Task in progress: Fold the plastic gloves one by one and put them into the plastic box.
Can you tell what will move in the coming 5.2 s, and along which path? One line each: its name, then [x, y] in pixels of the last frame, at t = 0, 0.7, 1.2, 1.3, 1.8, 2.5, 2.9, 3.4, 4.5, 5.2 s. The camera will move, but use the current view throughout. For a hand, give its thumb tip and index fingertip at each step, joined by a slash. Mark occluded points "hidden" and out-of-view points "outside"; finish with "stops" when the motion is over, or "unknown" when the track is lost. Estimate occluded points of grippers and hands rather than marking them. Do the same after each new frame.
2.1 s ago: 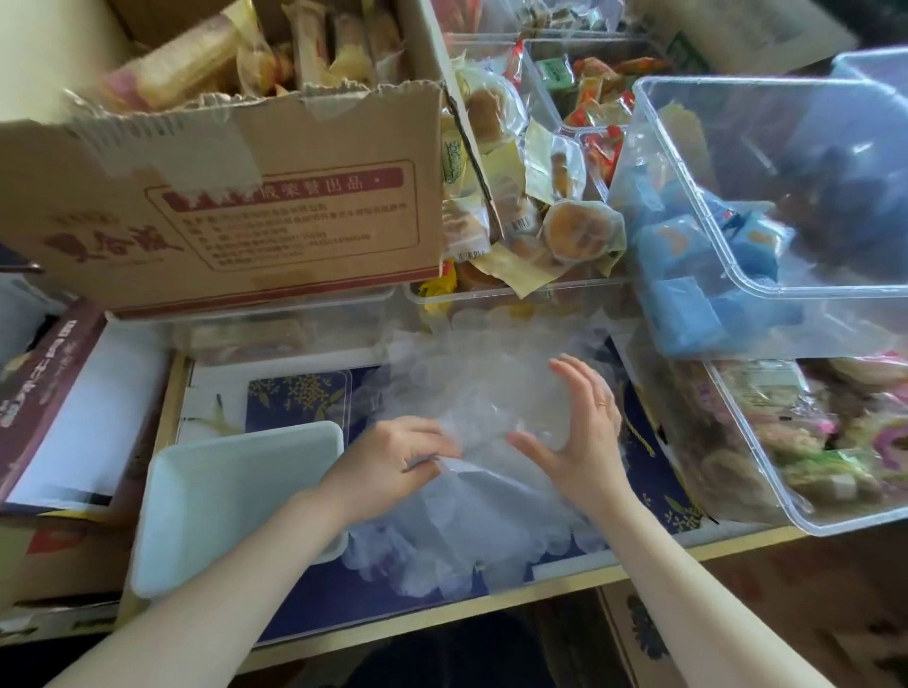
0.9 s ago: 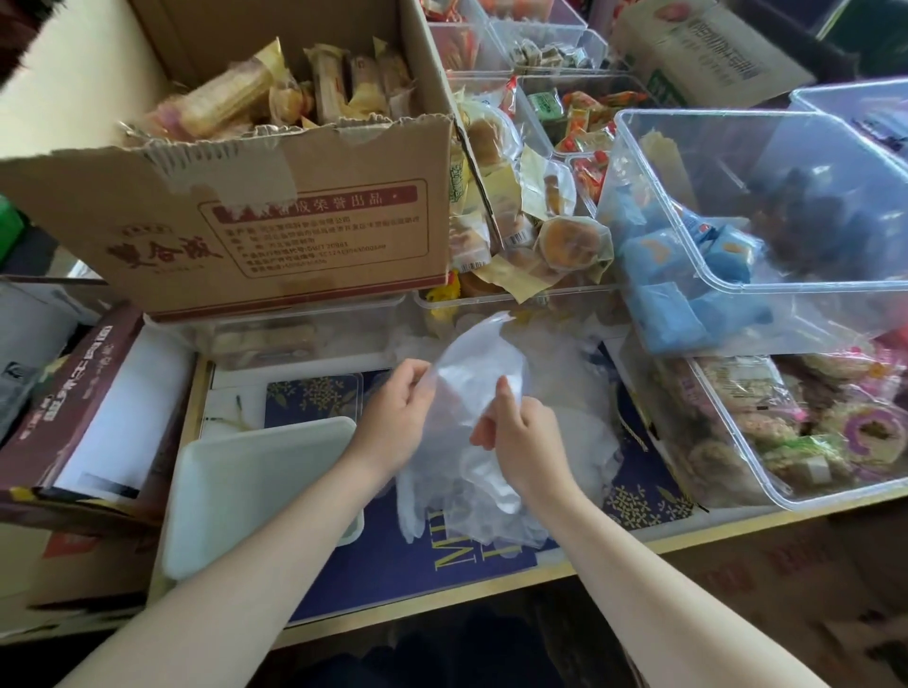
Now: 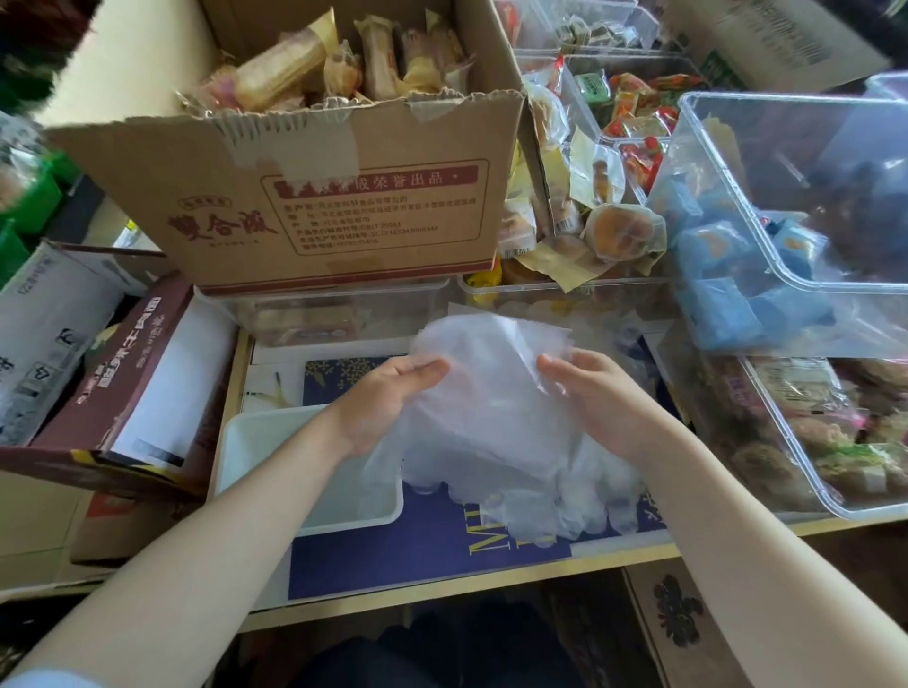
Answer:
translucent plastic gloves: [482, 404] [514, 432] [526, 424] [528, 425] [520, 415] [506, 421] [528, 462] [584, 453] [545, 457] [551, 381]
left hand: [448, 364]/[475, 373] [471, 443]/[482, 426] [514, 392]/[505, 389] [521, 392]/[510, 387] [481, 366]/[489, 367] [454, 362]/[462, 379] [491, 397]/[495, 411] [589, 394]/[582, 404] [520, 406]/[517, 403] [483, 334]/[494, 335]
right hand: [531, 358]/[521, 368] [544, 406]/[540, 399] [558, 399]/[549, 402] [557, 401]/[549, 408] [554, 418]/[549, 414] [577, 420]/[574, 409] [592, 399]/[596, 403] [588, 387]/[593, 388] [551, 351]/[558, 364] [615, 339]/[644, 390]

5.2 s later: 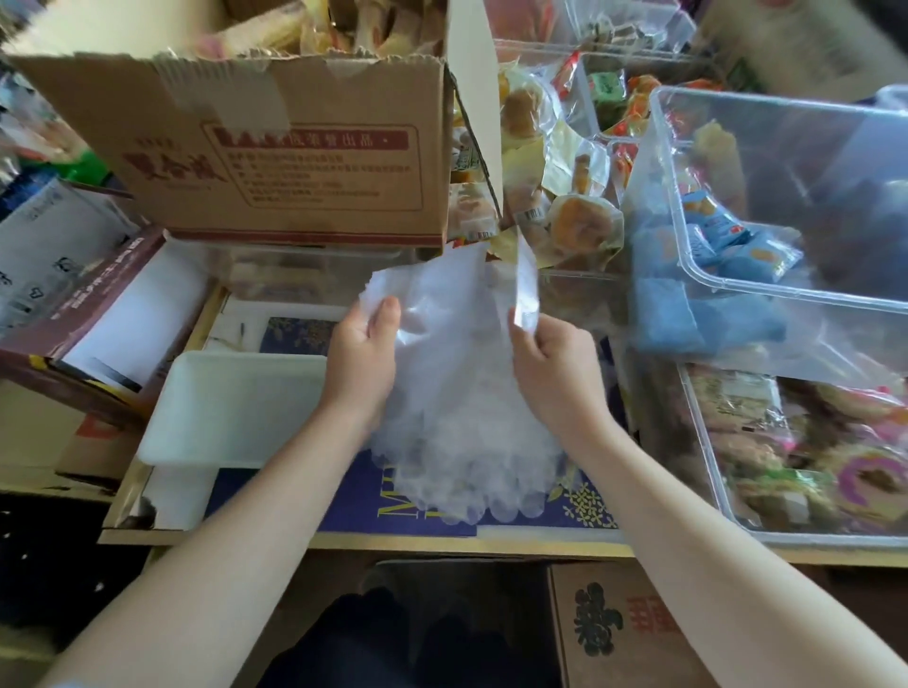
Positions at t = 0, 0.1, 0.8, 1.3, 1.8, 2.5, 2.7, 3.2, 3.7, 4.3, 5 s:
translucent plastic gloves: [447, 348] [457, 341] [459, 365] [442, 378] [444, 393] [439, 390] [435, 375] [447, 376] [456, 386] [428, 377] [424, 370]
left hand: [388, 294]/[404, 298] [418, 305]/[434, 316] [425, 342]/[444, 338] [411, 338]/[425, 324] [398, 395]/[409, 381] [427, 353]/[430, 356] [410, 339]/[421, 336] [419, 318]/[433, 316] [408, 401]/[415, 393] [395, 306]/[402, 312] [412, 316]/[404, 323]
right hand: [513, 314]/[533, 367] [480, 326]/[507, 379] [451, 386]/[426, 373] [472, 339]/[471, 340] [484, 352]/[486, 364] [461, 351]/[457, 353] [474, 340]/[479, 350] [480, 370]/[496, 385] [507, 364]/[509, 373] [474, 411]/[482, 422] [459, 336]/[496, 288]

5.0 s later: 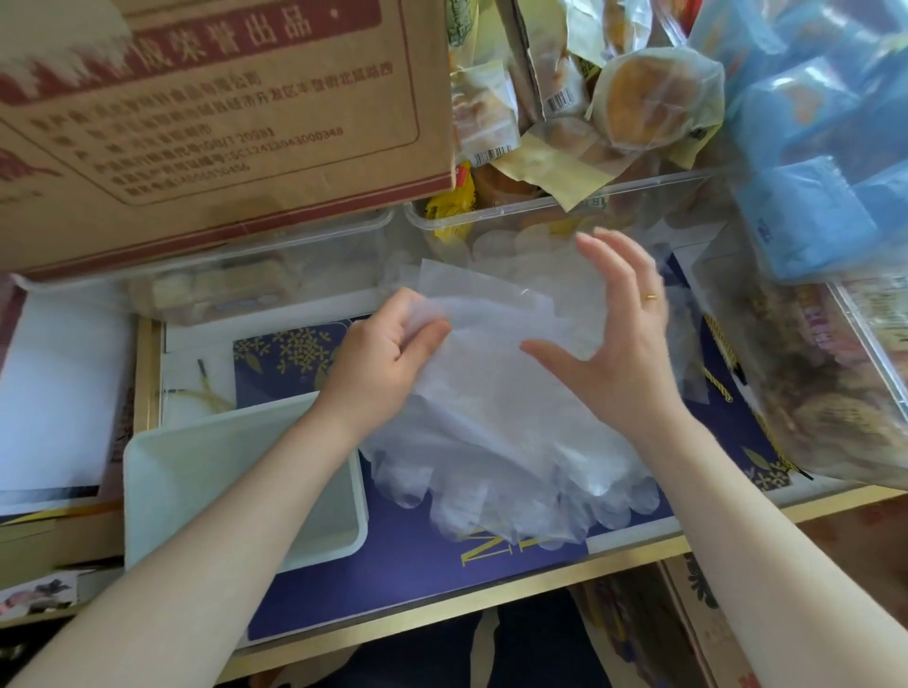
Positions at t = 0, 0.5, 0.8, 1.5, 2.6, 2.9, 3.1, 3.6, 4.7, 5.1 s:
translucent plastic gloves: [482, 390] [500, 402] [513, 405] [502, 390] [457, 369] [450, 419] [476, 391] [518, 328] [443, 370] [450, 363]
left hand: [446, 318]/[430, 324] [464, 335]/[428, 342] [482, 370]/[475, 378] [467, 355]/[433, 378] [448, 365]/[453, 389] [406, 393]/[419, 380] [399, 362]/[414, 370] [359, 237]/[451, 264] [358, 266]/[411, 304] [404, 314]/[396, 292]
right hand: [521, 328]/[562, 243] [487, 332]/[494, 333] [506, 336]/[501, 340] [531, 345]/[535, 345] [570, 347]/[559, 301] [528, 394]/[491, 378] [518, 346]/[514, 340] [583, 323]/[564, 316] [583, 379]/[538, 386] [525, 404]/[523, 407]

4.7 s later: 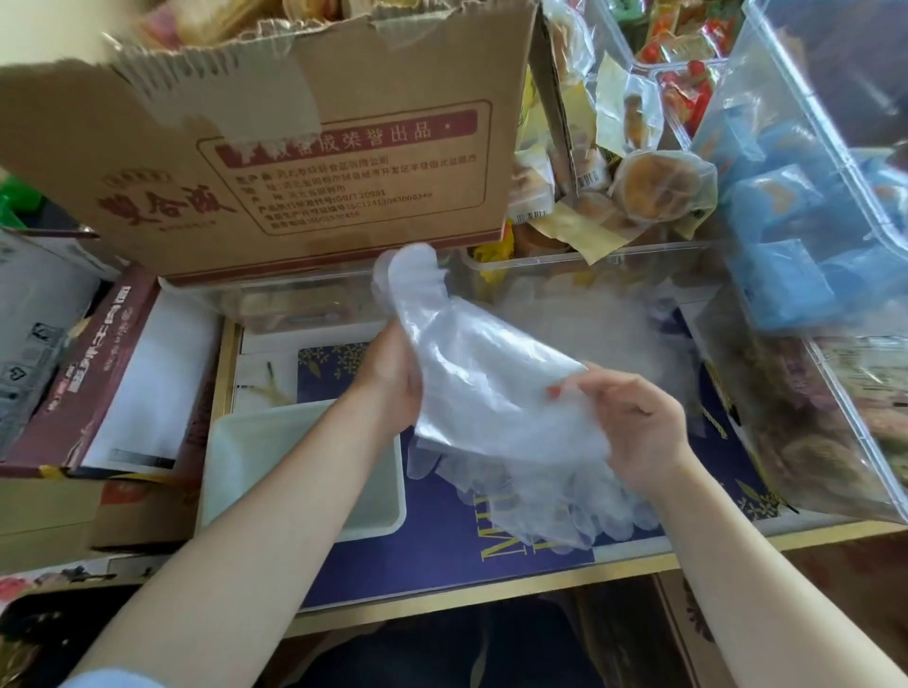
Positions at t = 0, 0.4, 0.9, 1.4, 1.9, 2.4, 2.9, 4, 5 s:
translucent plastic gloves: [490, 376] [491, 375] [492, 404] [500, 373] [494, 383] [476, 366] [440, 381] [303, 478] [307, 474]
left hand: [429, 292]/[466, 325] [458, 333]/[453, 315] [476, 340]/[482, 325] [458, 359]/[435, 311] [455, 333]/[451, 291] [433, 336]/[449, 312] [411, 376]/[396, 380] [274, 491]/[274, 493] [281, 470]/[282, 447]
right hand: [600, 387]/[563, 393] [549, 413]/[548, 414] [508, 352]/[511, 362] [533, 334]/[530, 349] [542, 327]/[556, 321] [511, 339]/[499, 309] [470, 337]/[479, 349] [370, 429]/[363, 411] [389, 443]/[369, 435]

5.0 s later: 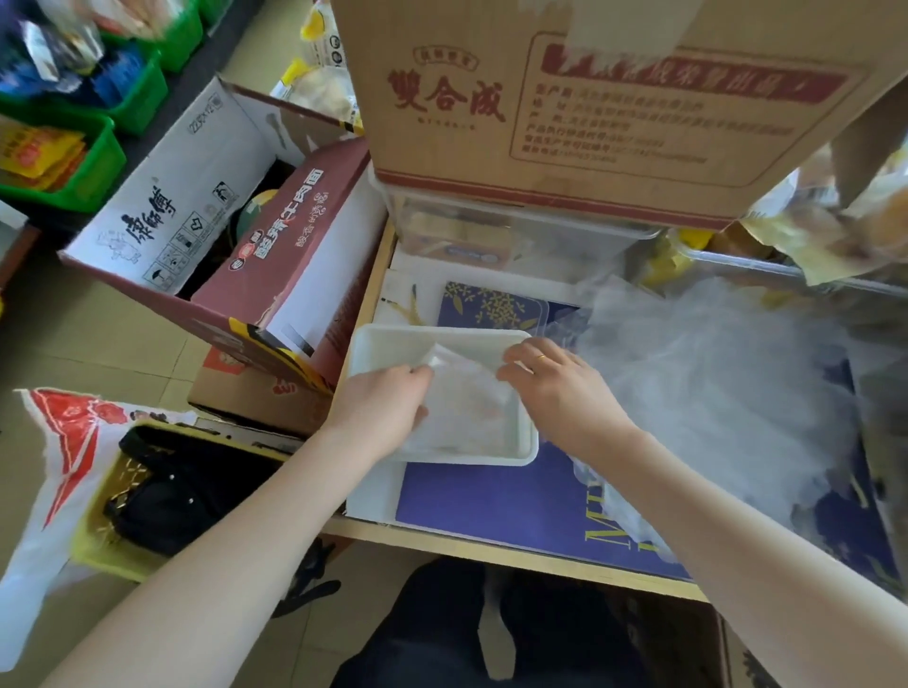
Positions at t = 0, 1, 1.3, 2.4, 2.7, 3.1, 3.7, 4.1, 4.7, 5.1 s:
translucent plastic gloves: [461, 404] [439, 402] stops
translucent plastic gloves: hidden [731, 450] [749, 438] [696, 464] [715, 473] [623, 446] [631, 462] [695, 428] [834, 406] [842, 415]
left hand: [423, 391]/[424, 370] [820, 416]/[728, 372] [746, 393]/[713, 369] [745, 385]/[690, 326] [698, 375]/[708, 378] [636, 353]/[635, 375] [656, 390]/[649, 401] [706, 390]/[698, 395] [814, 323]/[832, 349] [825, 325]/[865, 354]
right hand: [533, 400]/[511, 386] [770, 404]/[772, 427] [777, 414]/[802, 424] [734, 382]/[741, 392] [734, 382]/[746, 391] [694, 409]/[716, 363] [674, 409]/[689, 374] [779, 346]/[774, 358] outside/[892, 349] outside/[879, 344]

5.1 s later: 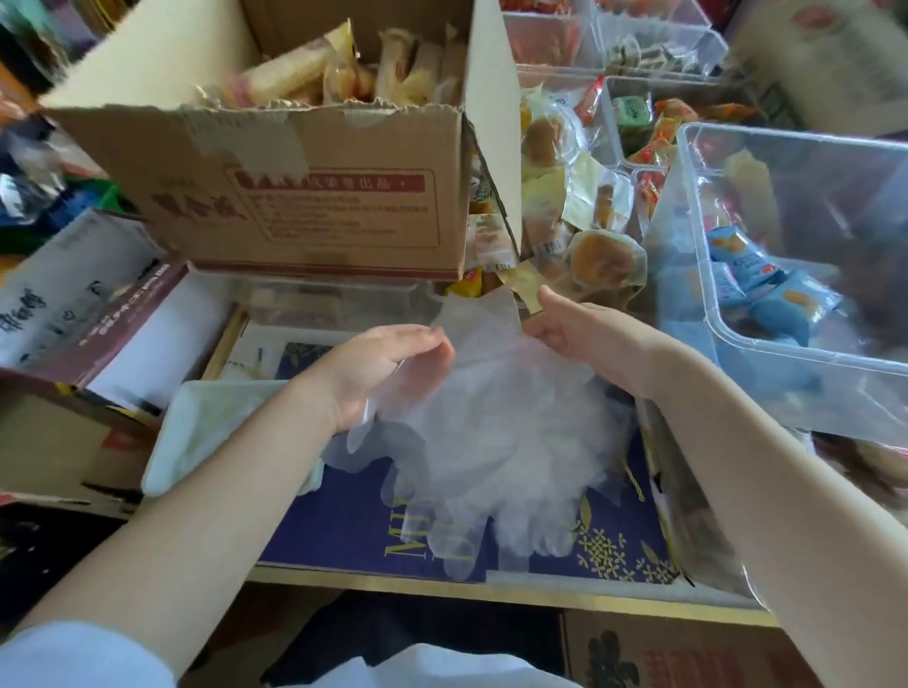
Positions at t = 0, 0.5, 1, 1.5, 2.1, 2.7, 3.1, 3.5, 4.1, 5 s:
translucent plastic gloves: [475, 397] [451, 392] [449, 383] [494, 411] [482, 421] [501, 379] [510, 367] [518, 363] [496, 367] [477, 397]
left hand: [441, 332]/[456, 348] [378, 318]/[399, 326] [401, 306]/[413, 307] [502, 345]/[522, 346] [500, 360]/[504, 372] [469, 366]/[459, 356] [428, 346]/[430, 351] [435, 305]/[456, 352] [409, 296]/[424, 311] [504, 362]/[495, 327]
right hand: [531, 293]/[511, 344] [572, 281]/[560, 298] [555, 291]/[555, 305] [502, 331]/[483, 347] [484, 344]/[492, 320] [535, 307]/[526, 310] [549, 283]/[575, 311] [544, 277]/[559, 312] [579, 293]/[579, 318] [527, 287]/[499, 307]

